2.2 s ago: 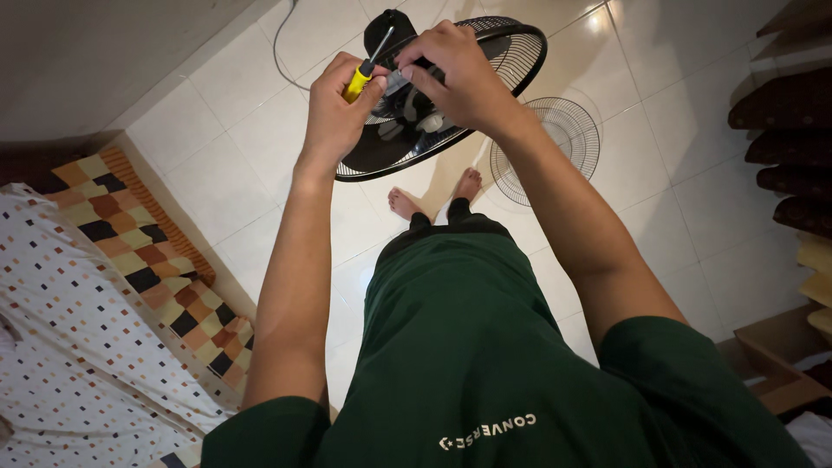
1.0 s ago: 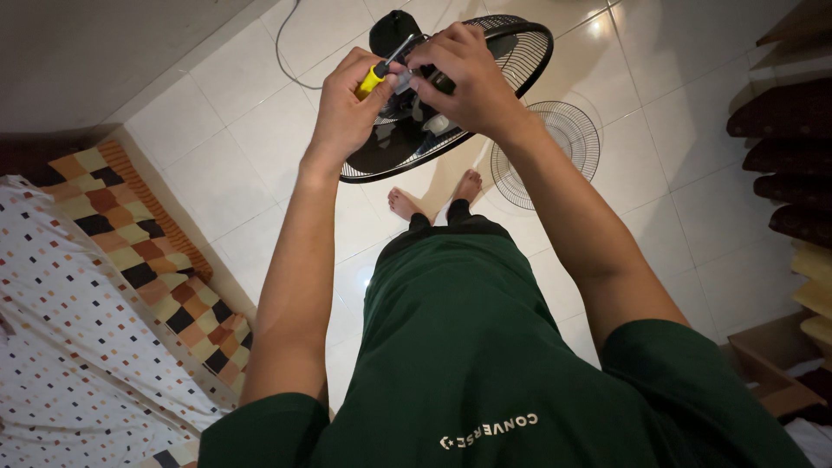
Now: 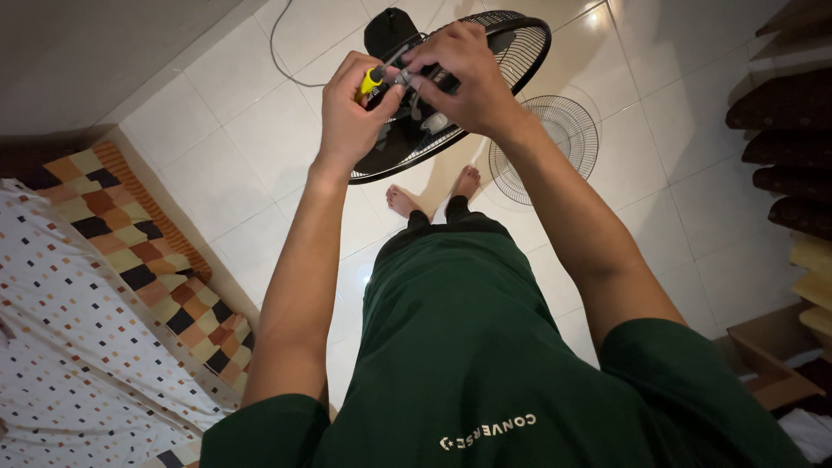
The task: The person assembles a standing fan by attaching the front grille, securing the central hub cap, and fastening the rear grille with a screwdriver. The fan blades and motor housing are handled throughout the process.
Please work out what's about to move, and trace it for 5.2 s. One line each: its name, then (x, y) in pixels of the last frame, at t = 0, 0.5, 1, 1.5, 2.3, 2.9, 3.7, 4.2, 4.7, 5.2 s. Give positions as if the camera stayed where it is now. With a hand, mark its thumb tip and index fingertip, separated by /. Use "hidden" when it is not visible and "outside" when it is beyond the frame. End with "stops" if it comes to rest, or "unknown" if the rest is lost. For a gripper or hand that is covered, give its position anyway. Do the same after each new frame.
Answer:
yellow-handled screwdriver: (380, 73) (387, 75) (385, 82) (379, 79) (361, 94) (363, 92) stops
left hand: (400, 87)/(389, 76) (406, 82)/(394, 71) (396, 85)/(384, 76) (389, 81)/(384, 73) (356, 106)/(353, 93) (357, 103)/(354, 90) (358, 102)/(355, 88) stops
right hand: (416, 85)/(416, 70) (412, 83)/(420, 72) (418, 79)/(420, 64) (415, 73)/(422, 65) (420, 68)/(425, 61) (422, 66)/(427, 59) (421, 67)/(422, 50) (422, 67)/(419, 54) (426, 62)/(424, 53) (427, 62)/(426, 54)

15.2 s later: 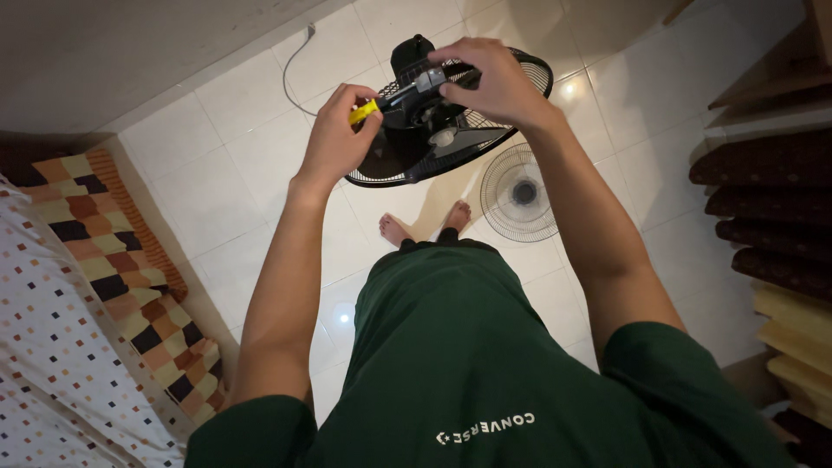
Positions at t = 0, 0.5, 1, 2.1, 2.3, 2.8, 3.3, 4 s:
yellow-handled screwdriver: (380, 104) (356, 129) (356, 133) (348, 133) (431, 150) (467, 160) (448, 152) (430, 154)
black standing fan: (435, 116) (470, 118) (469, 124) (474, 124) (474, 124) (474, 124) (457, 112) outside
black fan grille rim ring: (446, 121) (469, 123) (471, 126) (476, 130) (476, 130) (476, 130) (470, 123) (415, 31)
left hand: (378, 114)/(373, 100) (366, 141)/(351, 137) (371, 141)/(351, 137) (364, 132)/(365, 129) (425, 156)/(423, 145) (419, 139)/(427, 125) (438, 103)/(472, 90) outside
right hand: (446, 91)/(436, 60) (537, 80)/(541, 54) (548, 68)/(548, 55) (531, 94)/(549, 83) (439, 169)/(437, 152) (461, 161)/(450, 161) (435, 155)/(441, 142) (420, 147)/(412, 152)

